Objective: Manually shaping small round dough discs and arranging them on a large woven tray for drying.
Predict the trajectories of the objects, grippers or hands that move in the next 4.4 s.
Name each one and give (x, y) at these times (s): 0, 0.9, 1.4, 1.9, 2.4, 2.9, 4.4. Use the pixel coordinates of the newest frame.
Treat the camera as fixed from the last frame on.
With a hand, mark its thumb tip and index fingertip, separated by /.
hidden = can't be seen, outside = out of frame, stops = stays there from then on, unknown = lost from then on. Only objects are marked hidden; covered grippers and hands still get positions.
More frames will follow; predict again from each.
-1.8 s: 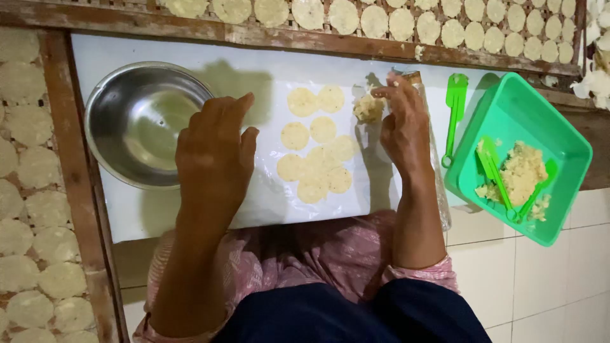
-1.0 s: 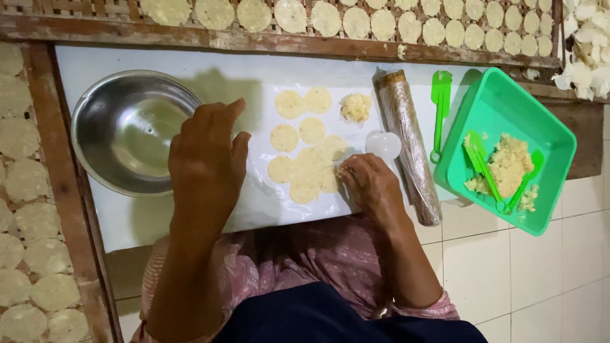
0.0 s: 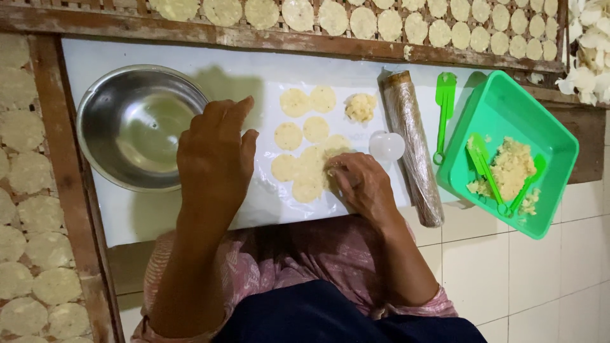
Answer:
right hand: (336, 173)/(334, 161) (350, 189)/(344, 175) (364, 111)/(369, 103) (363, 120)/(375, 110) (391, 139)/(407, 114) (329, 199)/(328, 182) (377, 102)/(382, 87)

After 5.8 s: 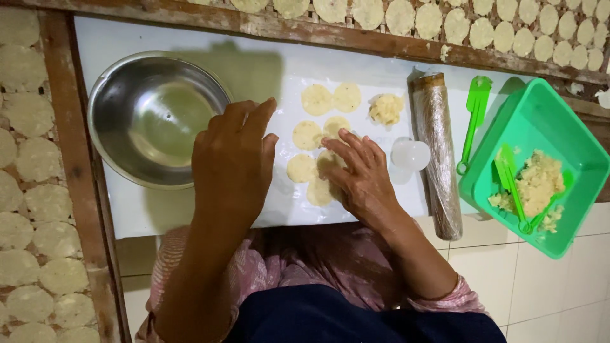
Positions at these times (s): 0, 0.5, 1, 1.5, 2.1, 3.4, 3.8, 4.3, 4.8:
thin dough scrap: (323, 173) (326, 173) (327, 169) (325, 170) (329, 171) (349, 182) (349, 180) (341, 186) hidden
right hand: (334, 185)/(323, 171) (328, 184)/(335, 173) (338, 189)/(321, 176) (337, 189)/(319, 175) (341, 186)/(329, 173) (349, 186)/(355, 177) (339, 192)/(323, 179) (346, 192)/(347, 176) (340, 190)/(336, 178)

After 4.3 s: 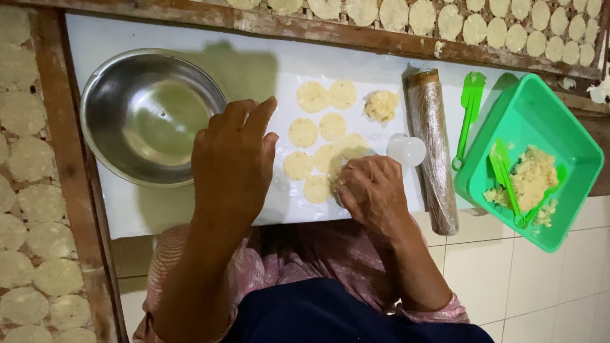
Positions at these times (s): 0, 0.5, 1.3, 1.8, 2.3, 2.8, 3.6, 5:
thin dough scrap: (337, 183) hidden hidden (339, 179) (336, 189) (376, 153) hidden hidden
right hand: (342, 188)/(343, 173) (336, 187)/(332, 175) (336, 185)/(330, 175) (351, 188)/(344, 177) (349, 197)/(347, 190) (385, 153)/(387, 144) (340, 217)/(339, 206) (404, 138)/(411, 133)

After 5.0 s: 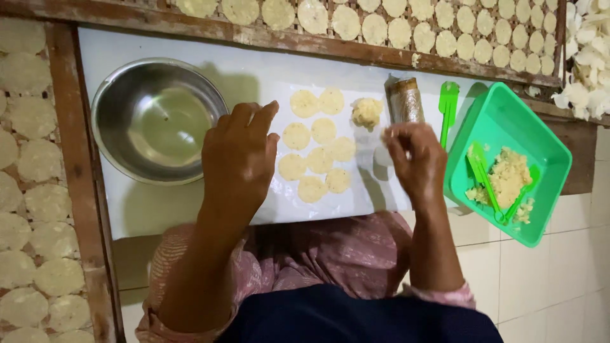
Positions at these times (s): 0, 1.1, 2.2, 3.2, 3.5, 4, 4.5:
right hand: (387, 136)/(393, 131) (395, 111)/(385, 89) (369, 142)/(353, 140) (366, 135)/(354, 127) (346, 147)/(334, 138) (361, 143)/(356, 135) (350, 136)/(351, 129)

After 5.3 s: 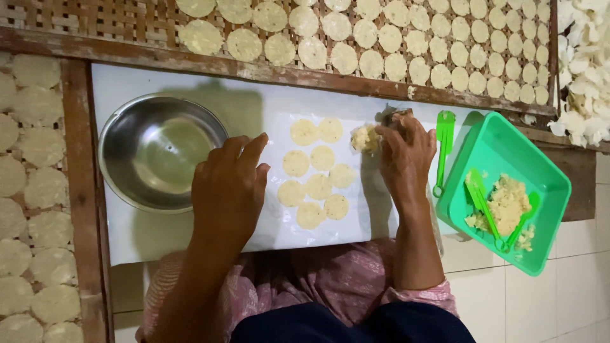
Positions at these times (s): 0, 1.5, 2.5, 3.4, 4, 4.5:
left hand: (267, 170)/(263, 137) (257, 162)/(250, 135) (259, 161)/(258, 133) (245, 154)/(245, 127) (241, 157)/(239, 128) (245, 157)/(240, 129)
right hand: (382, 142)/(380, 132) (347, 194)/(353, 192) (355, 192)/(349, 186) (336, 146)/(343, 136) (336, 136)/(341, 126) (340, 145)/(342, 129)

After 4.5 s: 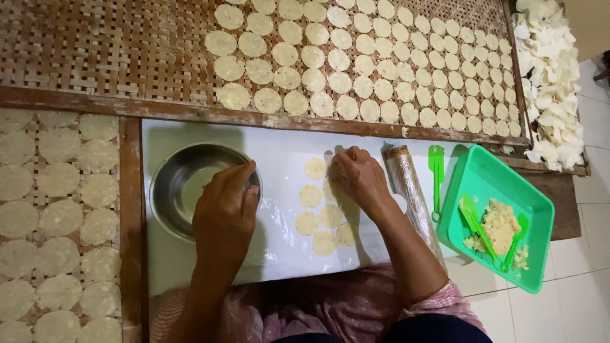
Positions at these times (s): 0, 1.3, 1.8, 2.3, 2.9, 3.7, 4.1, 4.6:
small pinch of dough: hidden hidden (338, 158) hidden hidden (352, 149) (403, 147) (384, 141)
right hand: (337, 175)/(337, 161) (335, 166)/(338, 159) (350, 162)/(350, 155) (351, 175)/(338, 166) (352, 190)/(336, 179) (368, 159)/(358, 152) (409, 146)/(412, 147) (392, 144)/(399, 128)

